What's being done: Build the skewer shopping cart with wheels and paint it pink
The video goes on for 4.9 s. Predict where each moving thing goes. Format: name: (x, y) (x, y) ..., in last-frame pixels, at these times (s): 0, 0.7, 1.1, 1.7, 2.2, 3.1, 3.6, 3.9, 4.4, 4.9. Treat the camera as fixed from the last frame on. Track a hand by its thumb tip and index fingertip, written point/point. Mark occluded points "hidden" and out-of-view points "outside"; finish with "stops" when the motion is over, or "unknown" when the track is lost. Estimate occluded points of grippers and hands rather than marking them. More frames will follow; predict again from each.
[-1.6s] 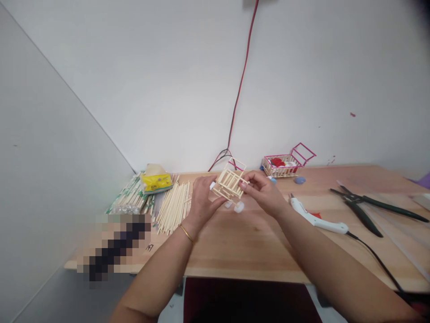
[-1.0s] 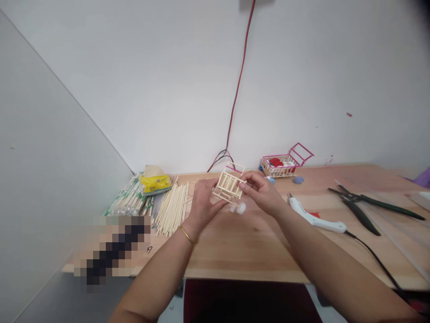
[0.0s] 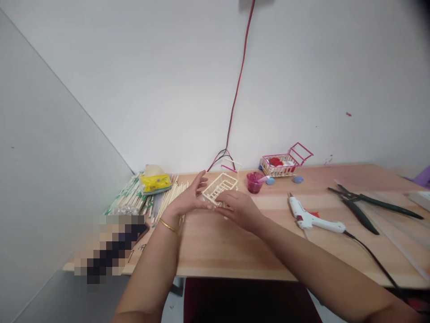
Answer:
unpainted wooden skewer cart with white wheels: (220, 188) (220, 197) (222, 198) (223, 191) (222, 190) (223, 190) (223, 191) (223, 189) (221, 187) (219, 184)
left hand: (214, 210)/(206, 171) (212, 218)/(217, 181) (214, 221)/(221, 184) (212, 200)/(213, 176) (211, 197)/(204, 170) (217, 210)/(206, 175) (217, 210)/(207, 175) (215, 204)/(202, 171) (215, 201)/(200, 172) (213, 195)/(197, 172)
right hand: (217, 209)/(216, 203) (240, 189)/(242, 188) (234, 204)/(235, 197) (237, 203)/(238, 201) (237, 206)/(239, 202) (236, 204)/(232, 197) (234, 204)/(233, 197) (235, 207)/(234, 195) (235, 203)/(236, 188) (232, 202)/(233, 189)

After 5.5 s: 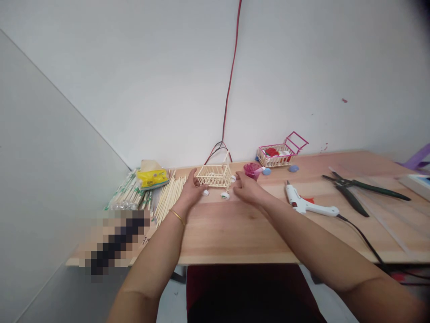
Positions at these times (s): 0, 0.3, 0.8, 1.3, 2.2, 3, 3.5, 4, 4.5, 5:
left hand: (208, 185)/(197, 169) (203, 183)/(194, 167) (203, 182)/(196, 168) (205, 182)/(202, 169) (211, 192)/(203, 198) (205, 189)/(202, 194) (195, 184)/(194, 187) (197, 175)/(191, 175) (199, 179)/(199, 177) (222, 238)/(231, 238)
right hand: (236, 189)/(234, 174) (235, 194)/(230, 184) (231, 197)/(230, 193) (227, 206)/(228, 199) (222, 199)/(227, 196) (219, 202)/(223, 198) stops

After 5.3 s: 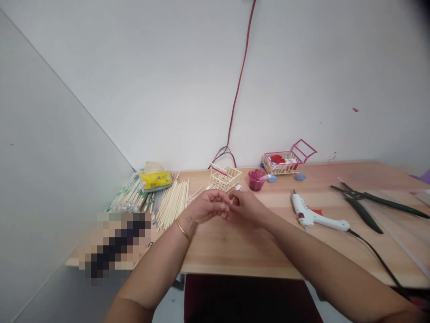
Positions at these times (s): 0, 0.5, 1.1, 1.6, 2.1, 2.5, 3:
left hand: (228, 209)/(228, 205) (222, 197)/(221, 191) (226, 198)/(227, 190) (232, 204)/(233, 197) (230, 197)/(226, 188) (239, 206)/(236, 190) (227, 192)/(227, 198)
right hand: (227, 206)/(229, 205) (223, 205)/(222, 194) (229, 196)/(227, 199) (223, 202)/(221, 205) (238, 181)/(243, 199) (233, 183)/(231, 198) (231, 186)/(228, 201)

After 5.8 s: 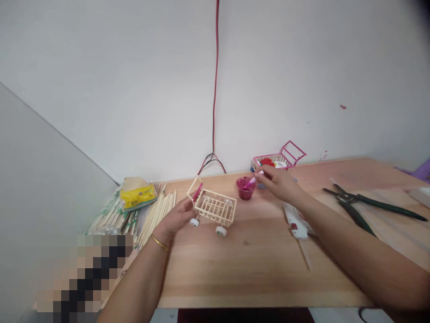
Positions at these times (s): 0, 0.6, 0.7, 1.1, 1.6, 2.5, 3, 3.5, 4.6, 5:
pink and white paint brush: (257, 176) (264, 170) (264, 164) (235, 171) (228, 170) (230, 175) (228, 175) (230, 171) (231, 174) (229, 170)
left hand: (202, 210)/(203, 190) (201, 208)/(205, 191) (201, 208)/(205, 192) (202, 203)/(208, 194) stops
right hand: (256, 175)/(256, 179) (267, 167)/(270, 170) (269, 162)/(269, 167) (241, 170)/(237, 168) (235, 169)/(230, 168) (236, 174)/(231, 173) (237, 172)/(231, 173) (240, 169)/(233, 170) (239, 173)/(232, 173) (239, 170)/(233, 169)

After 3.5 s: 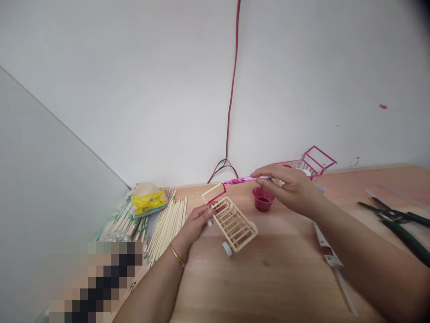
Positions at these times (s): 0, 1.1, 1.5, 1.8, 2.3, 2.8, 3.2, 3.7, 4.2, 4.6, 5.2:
right hand: (260, 179)/(252, 179) (259, 183)/(251, 183) (259, 180)/(252, 178) (259, 183)/(252, 181) (254, 184)/(247, 182) (255, 186)/(250, 183) (254, 187)/(249, 184) (255, 186)/(250, 184) (255, 185)/(251, 183) (252, 188)/(247, 186) (252, 189)/(246, 186)

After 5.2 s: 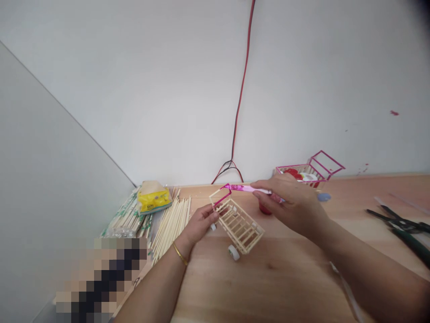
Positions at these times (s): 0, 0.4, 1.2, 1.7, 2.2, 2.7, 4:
pink and white paint brush: (251, 189) (254, 185) (239, 203) (248, 191) (243, 196) (244, 196) (239, 200)
right hand: (257, 191)/(252, 188) (260, 188)/(254, 185) (245, 207)/(240, 204) (253, 196)/(248, 191) (251, 199)/(246, 196) (251, 198)/(245, 195) (248, 204)/(242, 201)

